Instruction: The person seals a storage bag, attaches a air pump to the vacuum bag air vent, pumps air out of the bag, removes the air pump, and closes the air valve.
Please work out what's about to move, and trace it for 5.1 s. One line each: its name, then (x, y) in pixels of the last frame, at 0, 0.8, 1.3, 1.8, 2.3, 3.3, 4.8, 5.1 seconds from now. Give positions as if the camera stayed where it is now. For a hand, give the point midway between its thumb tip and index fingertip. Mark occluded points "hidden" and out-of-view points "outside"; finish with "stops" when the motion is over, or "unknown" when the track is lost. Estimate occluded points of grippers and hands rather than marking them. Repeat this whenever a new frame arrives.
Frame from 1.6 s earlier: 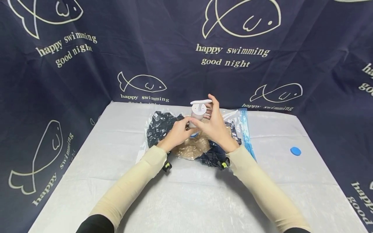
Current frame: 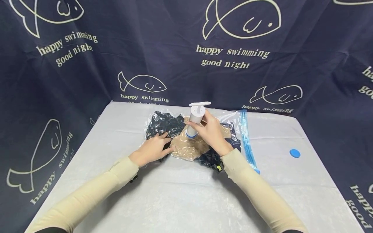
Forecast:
left hand: (176, 144) (176, 143) (176, 139) (193, 125) (197, 125) stops

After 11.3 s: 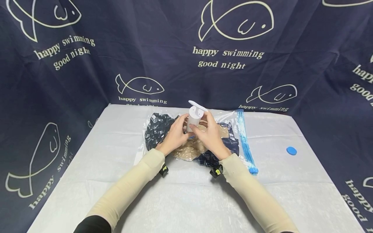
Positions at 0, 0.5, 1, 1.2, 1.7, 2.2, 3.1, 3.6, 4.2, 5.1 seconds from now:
white hand air pump: (194, 119) (194, 120) (196, 120) (197, 120) (236, 99) (274, 107) (272, 126) stops
round blue valve cap: (291, 151) (291, 151) (291, 151) (291, 151) (291, 151) (291, 151) (291, 151) (291, 151) (290, 147) (268, 136)
left hand: (196, 125) (185, 134) (175, 146) stops
right hand: (197, 119) (198, 119) (198, 119) (200, 118) (240, 100) (282, 103) (280, 124) (287, 131) (290, 147) (270, 136)

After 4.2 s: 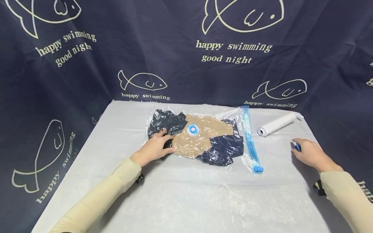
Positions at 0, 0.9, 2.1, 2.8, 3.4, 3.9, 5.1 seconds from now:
round blue valve cap: (298, 147) (274, 136) (198, 132) (191, 132) stops
right hand: (298, 145) (276, 134) (200, 132) (193, 131) stops

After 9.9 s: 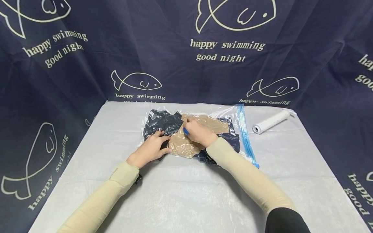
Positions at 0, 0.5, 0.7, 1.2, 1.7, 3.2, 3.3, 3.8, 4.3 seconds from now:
round blue valve cap: (186, 131) (187, 131) (187, 131) (186, 130) (187, 129) (190, 117) stops
clear vacuum bag of clothes: (194, 134) (194, 134) (194, 134) (194, 134) (194, 134) (195, 123) stops
right hand: (189, 130) (190, 133) (192, 133) (190, 131) (191, 130) (217, 143) stops

